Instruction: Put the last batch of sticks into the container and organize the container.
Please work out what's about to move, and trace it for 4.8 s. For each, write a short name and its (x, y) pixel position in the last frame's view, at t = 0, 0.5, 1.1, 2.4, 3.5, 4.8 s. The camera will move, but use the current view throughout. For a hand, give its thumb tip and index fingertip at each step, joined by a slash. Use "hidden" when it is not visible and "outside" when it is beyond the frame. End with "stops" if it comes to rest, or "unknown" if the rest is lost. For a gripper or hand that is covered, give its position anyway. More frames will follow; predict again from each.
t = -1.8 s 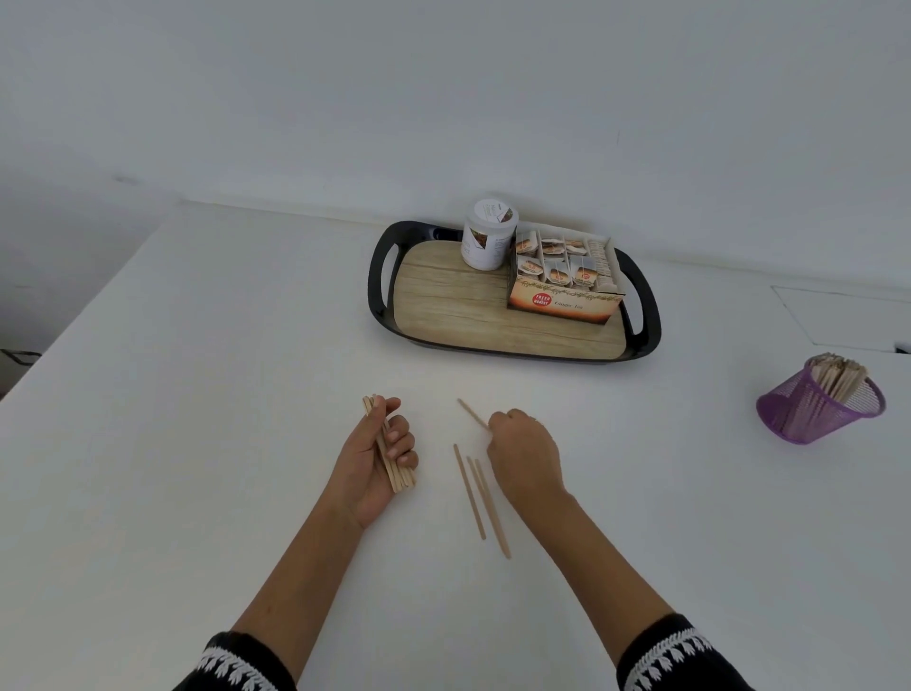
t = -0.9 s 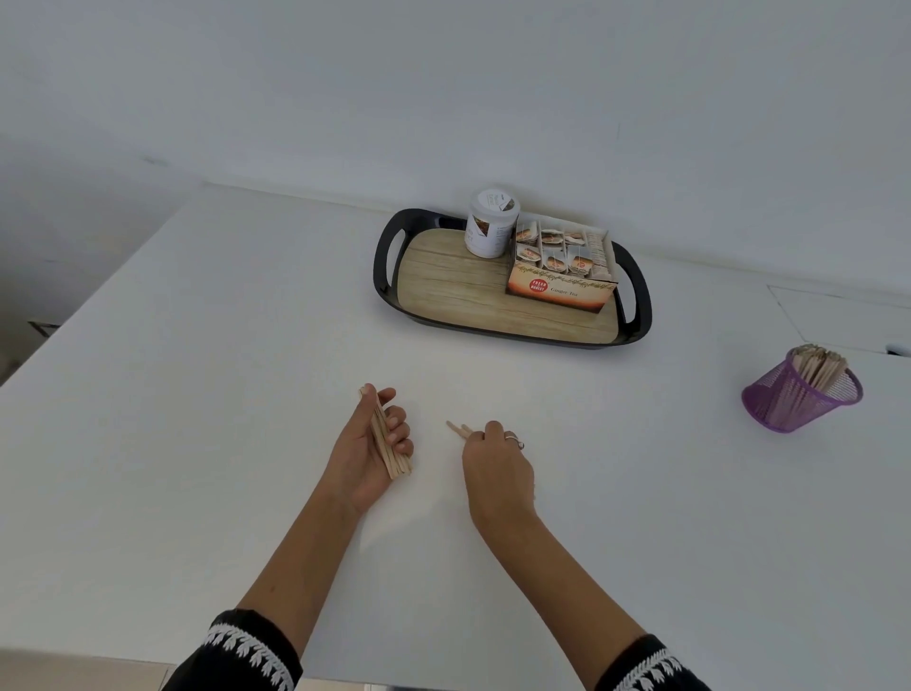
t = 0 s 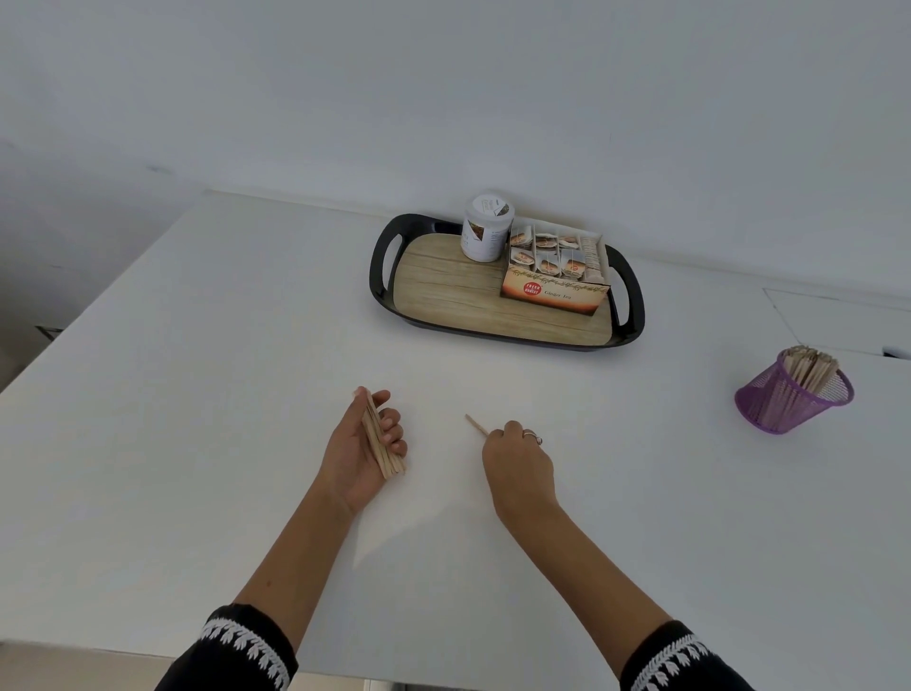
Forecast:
bundle of wooden stir sticks: (380, 437) (423, 460) (436, 459) (664, 396) (668, 411) (752, 440)
small bunch of wooden stir sticks: (483, 430) (489, 460) hidden hidden hidden hidden
left hand: (365, 389)/(388, 400) (416, 412)/(439, 422) (438, 415)/(448, 424) (505, 441)/(507, 421) (520, 434)/(511, 418) (732, 444)/(732, 472)
right hand: (514, 469)/(504, 439) (483, 452)/(482, 458) (482, 412)/(473, 419) (640, 378)/(654, 414) (638, 392)/(678, 425) (758, 430)/(757, 427)

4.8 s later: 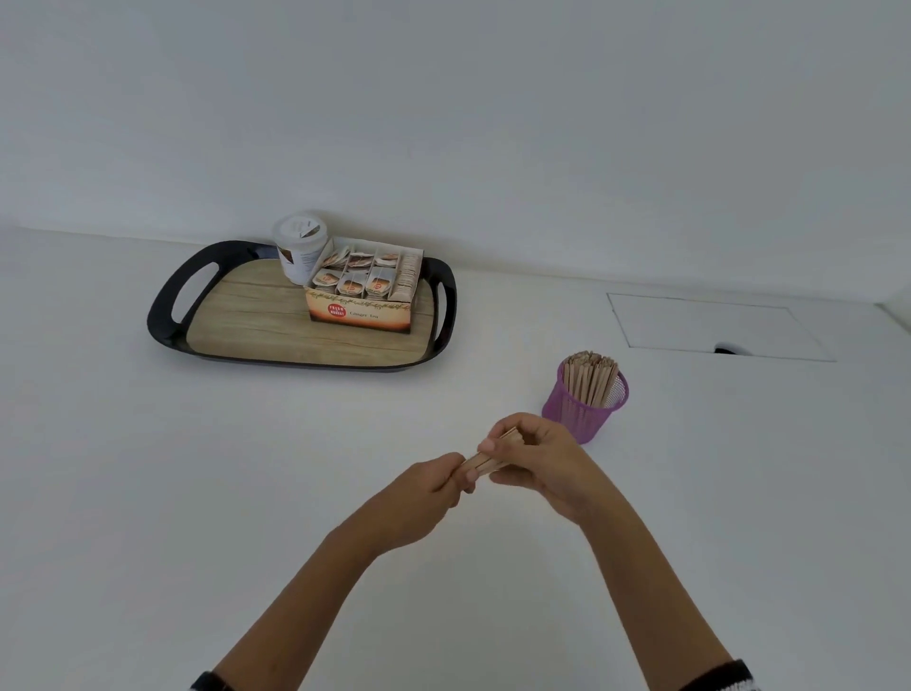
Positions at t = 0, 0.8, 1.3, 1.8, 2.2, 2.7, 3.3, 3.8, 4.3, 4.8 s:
purple mesh cup of sticks: (585, 399) (585, 399) (585, 399) (585, 399) (585, 399) (555, 409) (473, 443) stops
bundle of wooden stir sticks: (487, 459) (530, 463) (585, 382) (588, 377) (589, 374) hidden hidden hidden hidden hidden
left hand: (471, 464)/(471, 495) (513, 465)/(515, 495) (481, 462)/(471, 440) (428, 485)/(424, 462) (403, 493)/(410, 468) (386, 490)/(397, 455) (495, 493)/(443, 391) (507, 491)/(472, 429) stops
right hand: (484, 448)/(489, 444) (547, 454)/(545, 440) (616, 368)/(612, 355) (613, 370)/(597, 380) (609, 351)/(593, 342) (527, 420)/(596, 362) (446, 416)/(477, 361) (453, 421)/(453, 402) (474, 425)/(468, 417) (470, 440)/(495, 449)

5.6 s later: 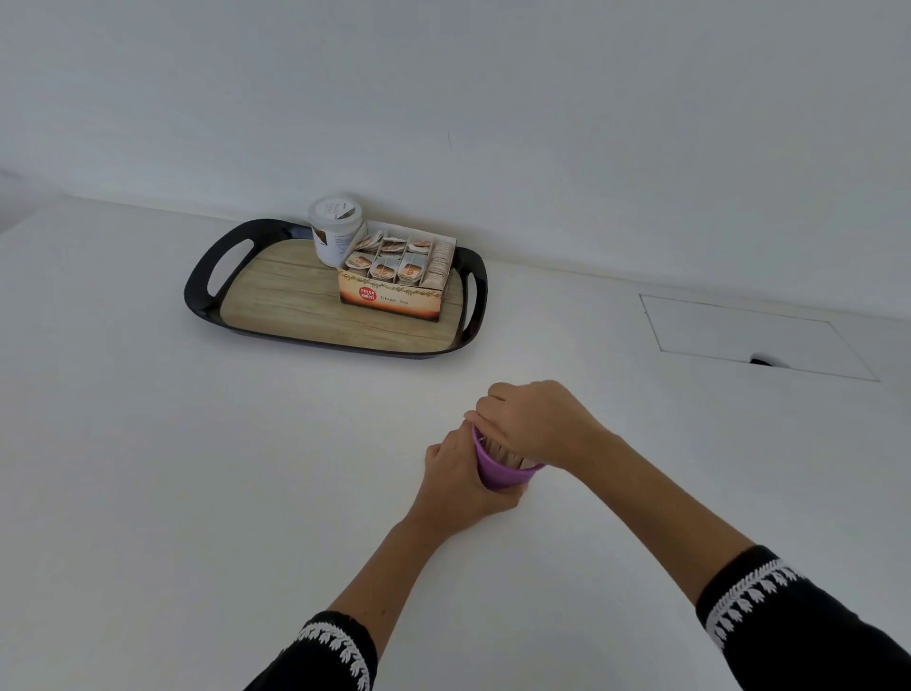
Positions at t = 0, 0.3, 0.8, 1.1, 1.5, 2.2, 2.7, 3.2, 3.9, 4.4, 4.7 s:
purple mesh cup of sticks: (505, 454) (499, 460) (510, 445) (499, 447) (499, 448) (506, 446) (503, 445) (497, 441) (471, 440) stops
left hand: (524, 486)/(491, 424) (525, 485)/(494, 433) (531, 486)/(497, 414) (527, 486)/(491, 418) (528, 485)/(490, 417) (531, 487)/(490, 414) (528, 486)/(491, 417) (519, 479)/(475, 417) (495, 489)/(468, 414) stops
right hand: (474, 413)/(476, 406) (476, 427)/(485, 432) (525, 421)/(521, 373) (484, 427)/(496, 381) (487, 424)/(483, 383) (501, 407)/(482, 385) (496, 436)/(497, 374) (472, 487)/(509, 421) (479, 444)/(495, 406) (512, 420)/(504, 418) (497, 415)/(492, 413)

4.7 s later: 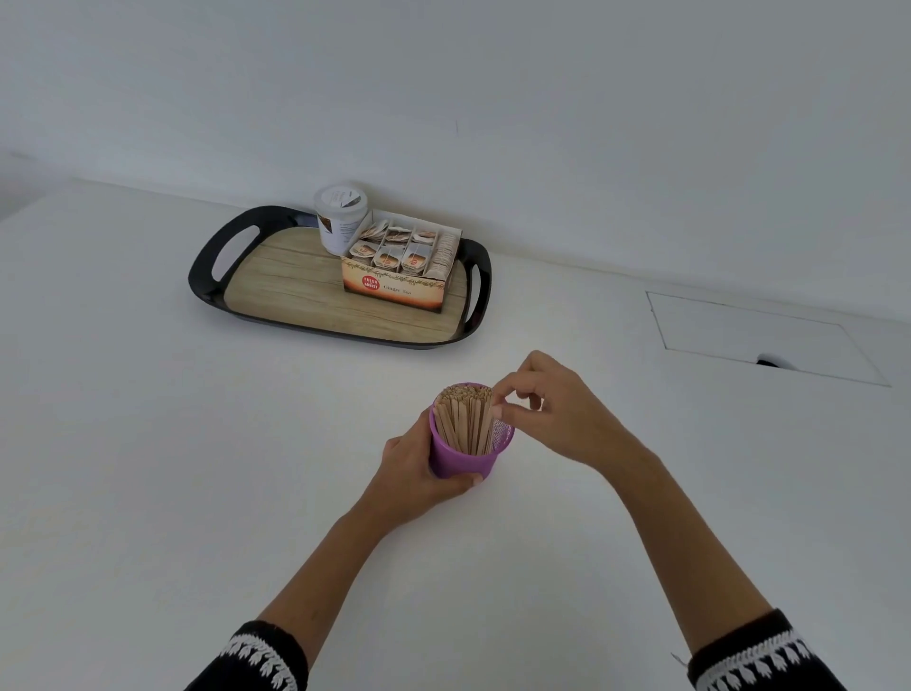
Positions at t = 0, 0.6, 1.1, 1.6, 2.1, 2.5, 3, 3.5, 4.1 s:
purple mesh cup of sticks: (468, 432) (469, 432) (457, 440) (353, 456) (243, 427) (218, 327) (251, 222) (276, 216) (278, 205)
left hand: (489, 482)/(465, 407) (489, 482)/(465, 405) (472, 490)/(454, 408) (358, 506)/(362, 417) (245, 475)/(251, 390) (227, 369)/(223, 288) (259, 256)/(248, 196) (273, 239)/(264, 193) (279, 225)/(259, 180)
right hand: (495, 405)/(489, 404) (502, 385)/(503, 383) (475, 423)/(472, 415) (358, 439)/(368, 428) (235, 403)/(297, 362) (183, 348)/(239, 287) (221, 231)/(263, 197) (258, 229)/(282, 201) (273, 227)/(285, 220)

